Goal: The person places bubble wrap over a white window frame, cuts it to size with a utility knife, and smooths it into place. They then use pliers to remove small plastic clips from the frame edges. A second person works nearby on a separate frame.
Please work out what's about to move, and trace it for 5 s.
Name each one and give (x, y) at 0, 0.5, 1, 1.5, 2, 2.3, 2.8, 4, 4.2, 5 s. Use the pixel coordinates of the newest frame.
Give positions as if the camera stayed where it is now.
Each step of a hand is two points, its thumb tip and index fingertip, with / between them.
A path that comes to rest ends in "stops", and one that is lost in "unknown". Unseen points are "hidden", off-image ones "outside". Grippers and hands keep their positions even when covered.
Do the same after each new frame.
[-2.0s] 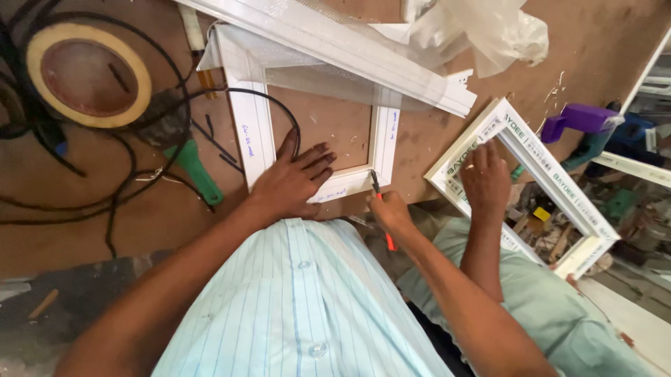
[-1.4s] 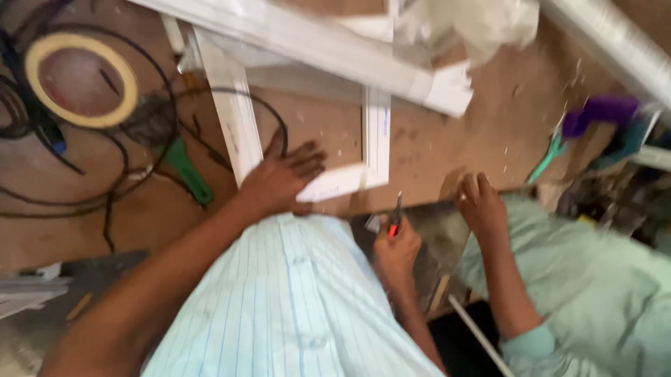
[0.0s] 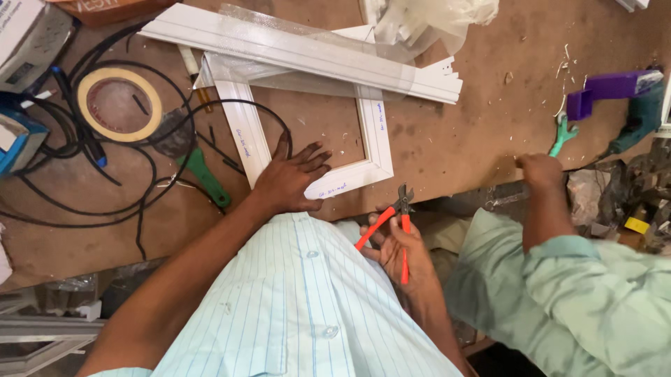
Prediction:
orange-handled cutting pliers: (395, 223) (385, 208) (386, 190) (388, 188) (394, 180) (393, 180) (398, 176) (418, 177) (404, 188) (396, 183)
right hand: (397, 218)/(381, 207) (376, 204)/(364, 212) (379, 189)/(374, 199) (383, 190)/(383, 199) (391, 182)/(390, 191) (384, 181)/(385, 188) (388, 171)/(396, 182) (408, 177)/(405, 187) (394, 184)/(392, 200) (388, 177)/(390, 202)

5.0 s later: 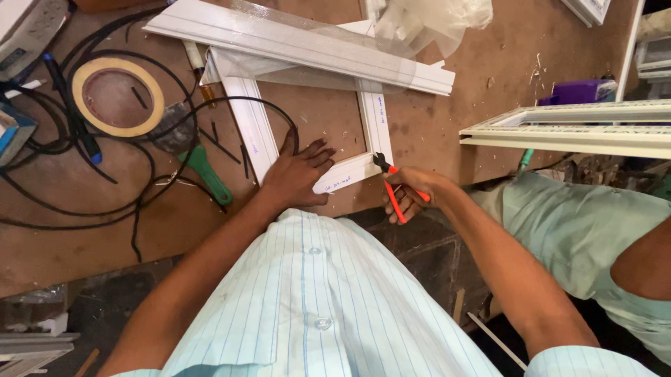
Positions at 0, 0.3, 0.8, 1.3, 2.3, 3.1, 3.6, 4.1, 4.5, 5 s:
orange-handled cutting pliers: (394, 181) (396, 179) (403, 162) (416, 175) (392, 182) (404, 198) (362, 173) (375, 168) (380, 155) (373, 151)
left hand: (321, 199)/(328, 161) (321, 199)/(328, 161) (324, 199)/(329, 161) (326, 199)/(332, 160) (321, 195)/(323, 159) (348, 126)/(394, 111) (352, 121)/(380, 104) stops
right hand: (386, 175)/(389, 199) (389, 172)/(394, 197) (388, 166)/(402, 172) (403, 172)/(402, 176) (392, 168)/(375, 183) (406, 186)/(386, 194) (363, 162)/(346, 161) (371, 155)/(365, 153) (379, 142)/(374, 136) (371, 138)/(368, 135)

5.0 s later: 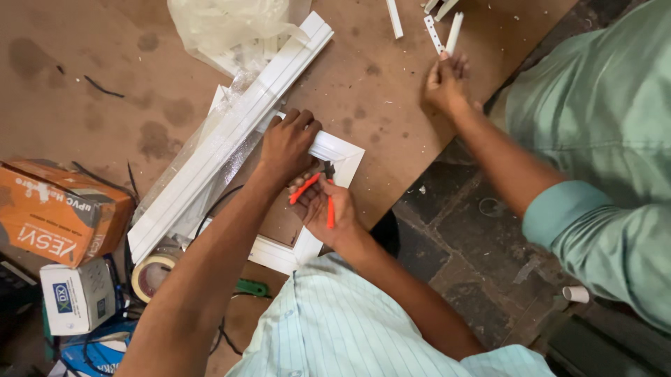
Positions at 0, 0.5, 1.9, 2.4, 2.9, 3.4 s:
orange-handled cutting pliers: (321, 190) (320, 179) (361, 185) (401, 97) (387, 101) (385, 89)
long white profile strip with clear wrap: (229, 134) (229, 134) (229, 134) (202, 164) (203, 152) (191, 162)
left hand: (310, 157)/(314, 132) (310, 143)/(312, 132) (294, 149)/(303, 123) (208, 217)/(188, 207) (170, 208)/(154, 212) (160, 238)/(162, 233)
right hand: (323, 172)/(310, 178) (322, 159)/(314, 168) (344, 181)/(349, 183) (388, 106)/(400, 93) (358, 103)/(365, 75) (324, 158)/(325, 138)

